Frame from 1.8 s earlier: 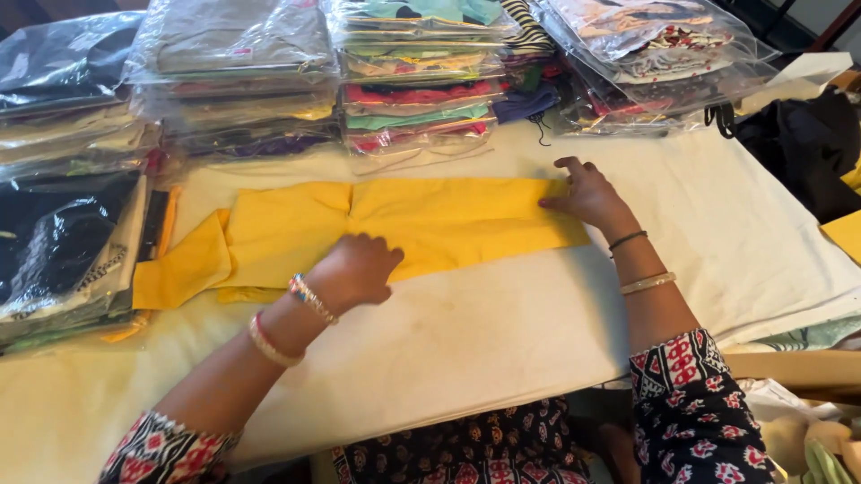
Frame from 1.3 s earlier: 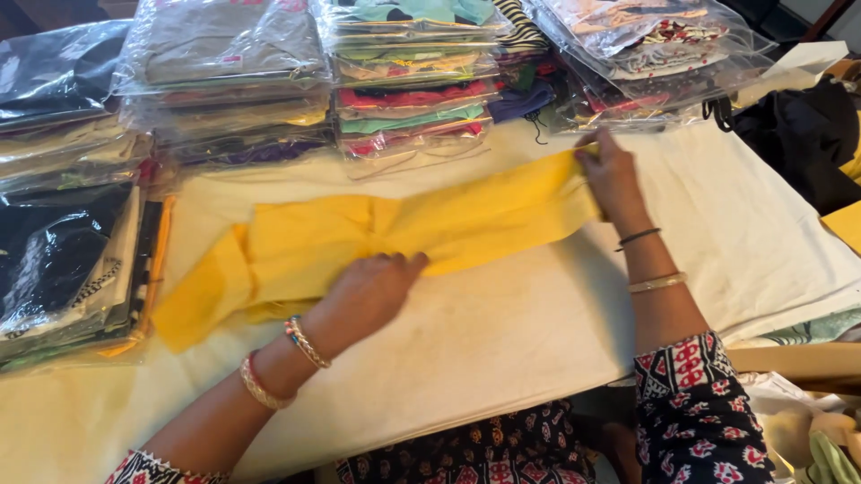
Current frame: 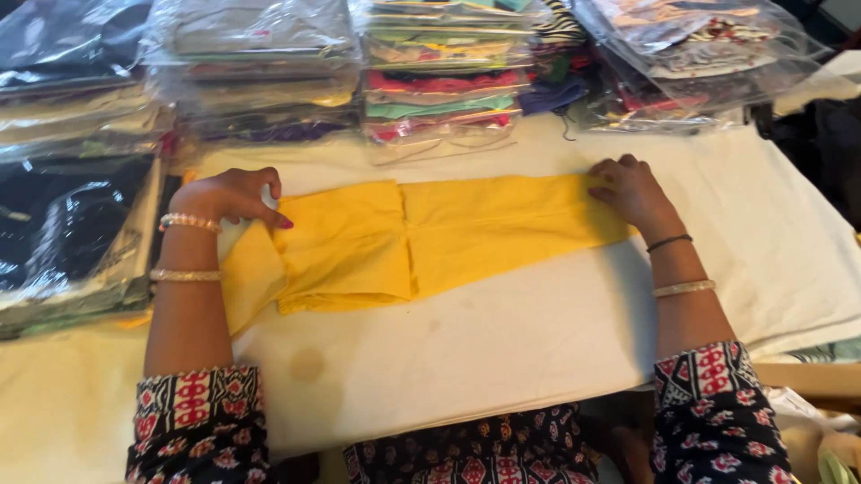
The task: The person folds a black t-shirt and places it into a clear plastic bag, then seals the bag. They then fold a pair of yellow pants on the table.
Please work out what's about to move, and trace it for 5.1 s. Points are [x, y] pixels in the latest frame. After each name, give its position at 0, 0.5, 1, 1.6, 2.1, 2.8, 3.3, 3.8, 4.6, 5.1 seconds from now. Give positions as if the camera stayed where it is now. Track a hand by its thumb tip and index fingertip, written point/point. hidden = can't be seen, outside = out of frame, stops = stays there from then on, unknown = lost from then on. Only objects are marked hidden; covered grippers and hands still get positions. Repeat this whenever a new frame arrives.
yellow cargo pants: [417, 235] [414, 237] [445, 233] [451, 227] [458, 230] [446, 240] [443, 240] [444, 240] [454, 245] [446, 244]
left hand: [288, 229]/[272, 200] [308, 206]/[304, 184] [456, 139]/[454, 131] [363, 218]/[354, 187] [340, 205]/[312, 196] [328, 207]/[296, 198] [382, 322]/[370, 293] [423, 278]/[399, 269] [443, 246]/[440, 201] [342, 229]/[313, 190]
right hand: [594, 191]/[595, 170] [585, 179]/[586, 167] [552, 178]/[536, 172] [594, 174]/[610, 152] [614, 172]/[630, 141] [600, 191]/[610, 161] [596, 196]/[606, 170] [594, 198]/[608, 176] [601, 205]/[609, 183] [599, 205]/[605, 185]

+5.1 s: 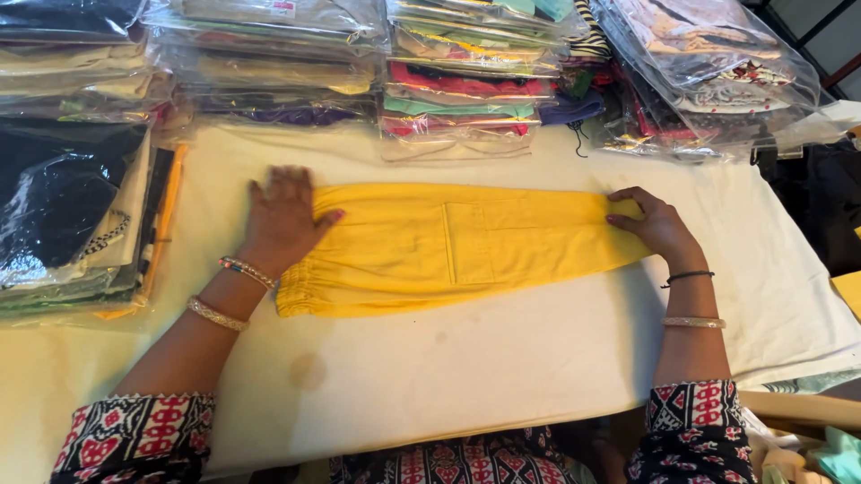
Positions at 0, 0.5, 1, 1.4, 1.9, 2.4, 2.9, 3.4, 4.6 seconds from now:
yellow cargo pants: [452, 243] [455, 247] [457, 245] [458, 247] [460, 251] [465, 251] [428, 261] stops
left hand: [346, 219]/[317, 173] [344, 320]/[352, 273] [472, 284]/[493, 236] [471, 290]/[493, 236] [455, 299]/[466, 230] [466, 274]/[479, 242] [465, 211]/[465, 174] [470, 244]/[480, 224] [451, 237]/[467, 222]
right hand: [607, 218]/[614, 199] [609, 220]/[615, 200] [635, 202]/[635, 183] [534, 221]/[541, 185] [623, 220]/[653, 191] [621, 197]/[634, 161] [504, 230]/[492, 190] [560, 218]/[552, 201] [552, 257]/[568, 220]

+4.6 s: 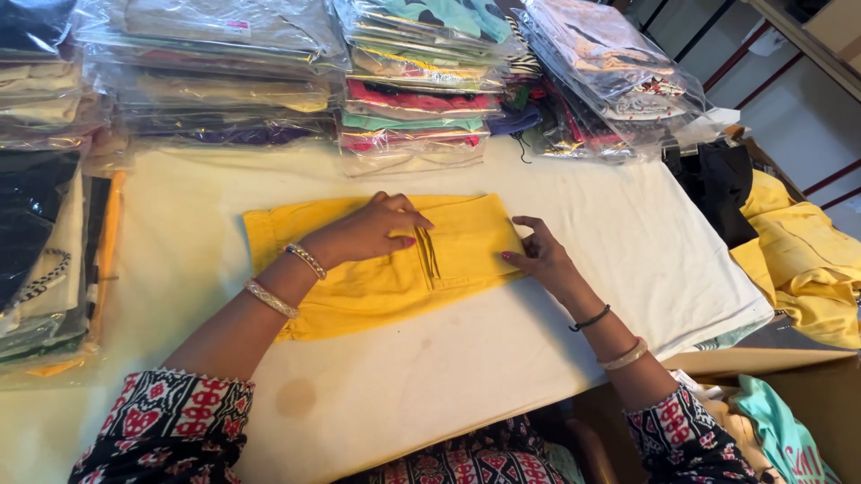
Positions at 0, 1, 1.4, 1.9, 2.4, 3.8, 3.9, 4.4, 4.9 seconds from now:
yellow cargo pants: [386, 269] [431, 251] [393, 253] [393, 262] [391, 263] [378, 257] [378, 254] [386, 260] [391, 254]
left hand: [412, 245]/[425, 229] [401, 203]/[406, 202] [351, 167]/[369, 178] [349, 242]/[374, 197] [339, 259]/[343, 223] [411, 382]/[431, 347] [405, 335]/[414, 326] [353, 259]/[327, 199] [345, 270]/[358, 222]
right hand: [506, 255]/[516, 220] [533, 209]/[549, 173] [404, 300]/[393, 263] [455, 213]/[448, 207] [439, 236]/[436, 219] [461, 289]/[439, 224] [462, 290]/[439, 225] [443, 244]/[434, 221] [435, 245]/[419, 232]

